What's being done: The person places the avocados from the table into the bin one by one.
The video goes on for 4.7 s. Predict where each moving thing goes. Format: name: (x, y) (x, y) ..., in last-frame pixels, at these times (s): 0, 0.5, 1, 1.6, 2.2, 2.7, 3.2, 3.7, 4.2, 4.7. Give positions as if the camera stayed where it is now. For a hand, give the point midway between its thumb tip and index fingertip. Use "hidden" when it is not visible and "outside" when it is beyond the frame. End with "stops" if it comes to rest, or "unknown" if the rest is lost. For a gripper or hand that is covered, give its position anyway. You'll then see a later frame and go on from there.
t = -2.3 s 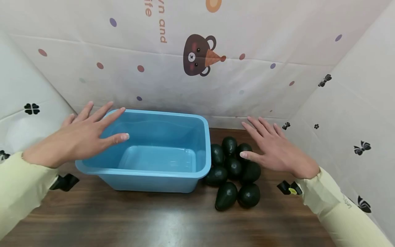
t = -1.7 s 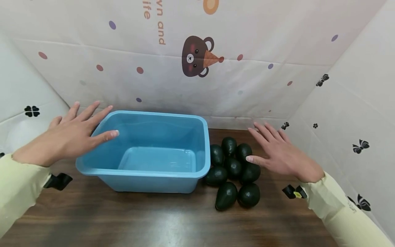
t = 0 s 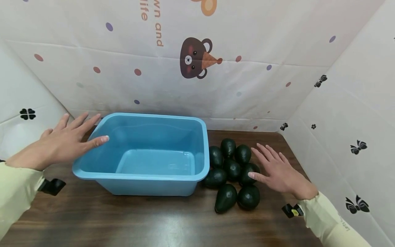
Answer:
left hand: (100, 126) (97, 130) (98, 130) (94, 132) stops
right hand: (253, 162) (250, 166) (248, 166) (245, 170) (245, 172) (244, 174) (243, 177) stops

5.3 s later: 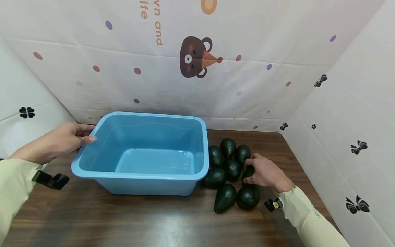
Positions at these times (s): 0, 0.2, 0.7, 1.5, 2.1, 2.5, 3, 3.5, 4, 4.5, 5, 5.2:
dark green avocado: (251, 172) (253, 170) (254, 166) (252, 156) (251, 153) (247, 150) (239, 146) (229, 142) (221, 139) (216, 139) (206, 140) (201, 140)
right hand: (246, 175) (248, 174) (247, 170) (245, 160) (244, 156) (241, 154) (232, 150) (221, 144) (213, 141) (207, 143) (198, 143) (193, 143)

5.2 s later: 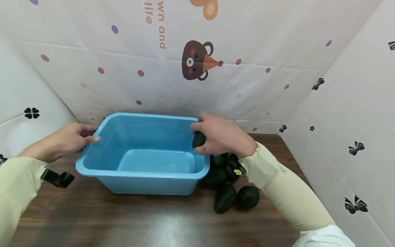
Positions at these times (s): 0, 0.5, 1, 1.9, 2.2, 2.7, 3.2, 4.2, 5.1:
dark green avocado: (202, 140) (190, 139) (180, 141) (163, 143) (159, 143) (154, 141) (147, 138) (134, 136) (127, 133)
right hand: (195, 143) (183, 144) (173, 147) (157, 151) (152, 150) (145, 148) (136, 145) (120, 142) (113, 139)

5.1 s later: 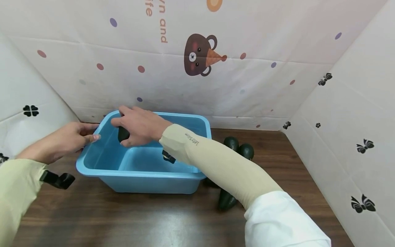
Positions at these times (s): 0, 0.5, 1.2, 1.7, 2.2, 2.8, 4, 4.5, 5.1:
dark green avocado: (127, 134) (123, 137) (139, 156) stops
right hand: (113, 138) (111, 140) (110, 136) (114, 137) (128, 140) (161, 143) (232, 167) (245, 184) (248, 202)

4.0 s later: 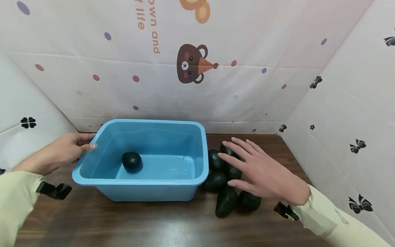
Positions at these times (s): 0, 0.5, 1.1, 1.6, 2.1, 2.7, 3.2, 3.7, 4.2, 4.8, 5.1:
dark green avocado: (249, 200) (249, 200) (249, 200) (248, 201) (248, 201) (249, 198) (250, 194) (245, 191) (234, 183) (220, 170) (212, 162)
right hand: (225, 171) (240, 187) (245, 206) (247, 206) (245, 204) (247, 202) (250, 198) (245, 197) (235, 188) (218, 178) (210, 170)

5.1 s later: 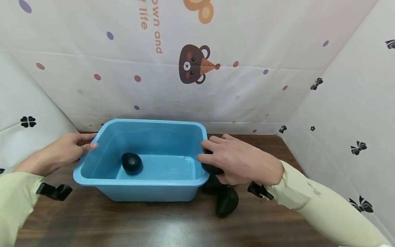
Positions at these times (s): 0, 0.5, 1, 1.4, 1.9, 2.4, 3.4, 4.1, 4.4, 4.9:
dark green avocado: (214, 163) (199, 150) (186, 146) (174, 143) (158, 142) (153, 145) (152, 176) stops
right hand: (212, 171) (194, 159) (180, 154) (169, 151) (152, 149) (150, 155) (145, 157) (159, 146) (173, 143) (198, 136)

